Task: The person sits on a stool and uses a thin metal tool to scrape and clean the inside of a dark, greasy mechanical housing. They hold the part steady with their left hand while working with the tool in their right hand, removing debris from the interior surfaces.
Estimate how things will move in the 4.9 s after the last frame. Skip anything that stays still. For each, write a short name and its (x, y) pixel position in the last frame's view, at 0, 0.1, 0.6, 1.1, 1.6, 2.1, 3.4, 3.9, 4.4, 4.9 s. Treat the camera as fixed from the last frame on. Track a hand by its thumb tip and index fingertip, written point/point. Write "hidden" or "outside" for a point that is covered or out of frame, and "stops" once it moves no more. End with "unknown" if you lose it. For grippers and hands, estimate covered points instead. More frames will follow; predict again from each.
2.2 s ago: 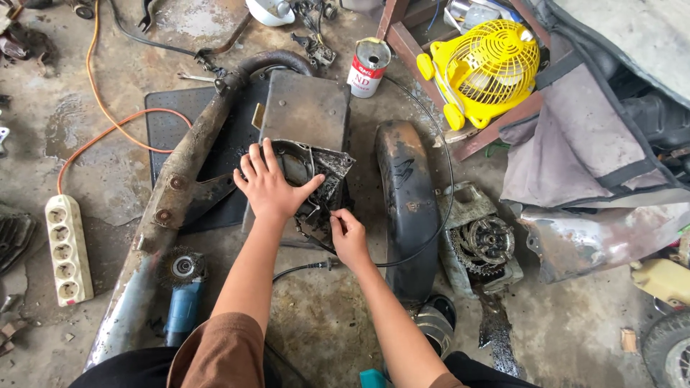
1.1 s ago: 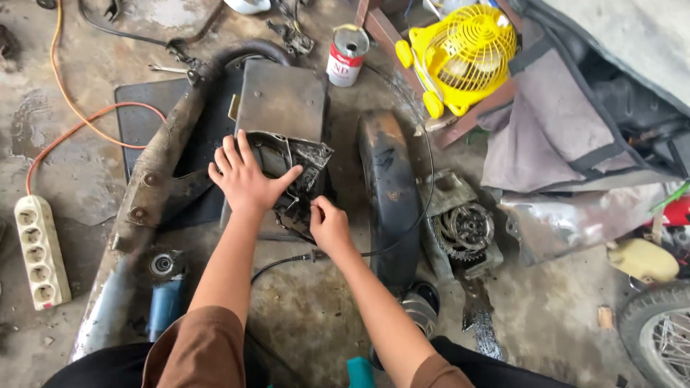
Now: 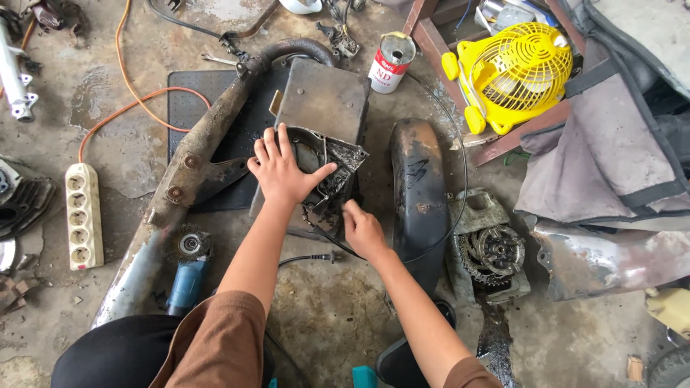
thin metal scraping tool: (341, 205) (339, 209) (357, 193) (348, 197) (351, 195) (352, 195) (346, 200) (346, 193) (344, 194) (340, 190)
right hand: (347, 214)/(342, 211) (345, 216)/(341, 214) (363, 200)/(359, 198) (352, 205)/(348, 203) (356, 201)/(352, 199) (358, 202)/(354, 204) (355, 207)/(350, 208) (356, 201)/(349, 199) (352, 203)/(346, 201) (345, 198)/(341, 194)

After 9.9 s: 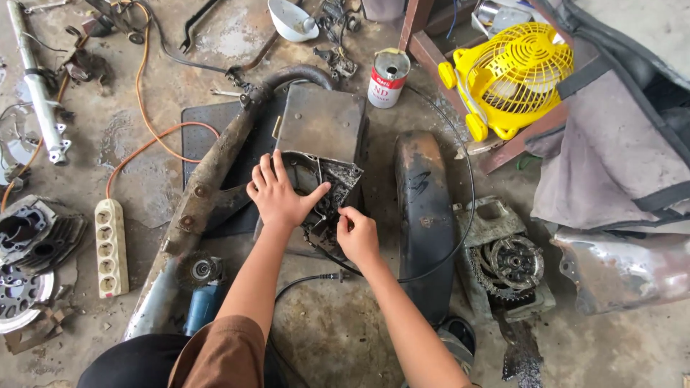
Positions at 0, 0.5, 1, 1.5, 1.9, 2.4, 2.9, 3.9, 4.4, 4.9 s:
left hand: (330, 188)/(276, 152) (329, 188)/(275, 152) (328, 189)/(275, 154) (328, 190)/(275, 153) (330, 192)/(275, 155) (329, 189)/(276, 154) (322, 183)/(275, 154) (324, 180)/(279, 151) (323, 179)/(278, 152) (319, 175)/(275, 151)

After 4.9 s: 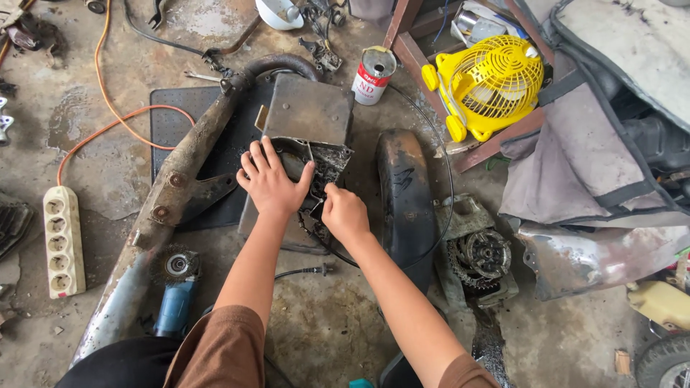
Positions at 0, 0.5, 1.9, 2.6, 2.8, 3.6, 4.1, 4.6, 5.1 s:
right hand: (332, 198)/(327, 195) (333, 206)/(330, 205) (336, 204)/(333, 201) (340, 204)/(335, 194) (335, 197)/(332, 192) (339, 183)/(324, 181) (341, 197)/(334, 193) (339, 188)/(326, 184) (336, 208)/(332, 204)

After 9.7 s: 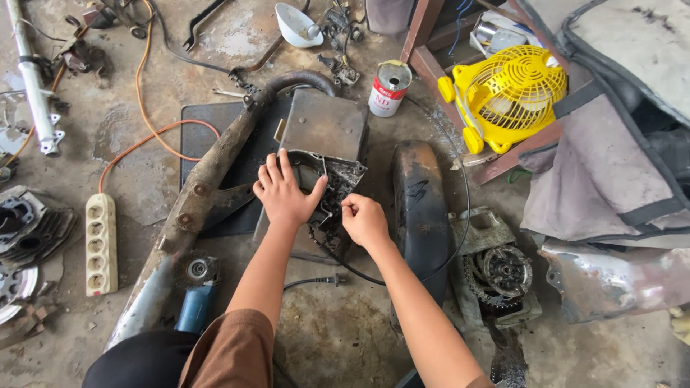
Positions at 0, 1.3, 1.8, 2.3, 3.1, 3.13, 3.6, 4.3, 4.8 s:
left hand: (326, 181)/(281, 151) (328, 178)/(284, 149) (329, 176)/(285, 148) (329, 176)/(285, 148) (330, 177)/(286, 149) (329, 177)/(286, 149) (330, 180)/(287, 152) (332, 181)/(288, 152) (334, 186)/(299, 148)

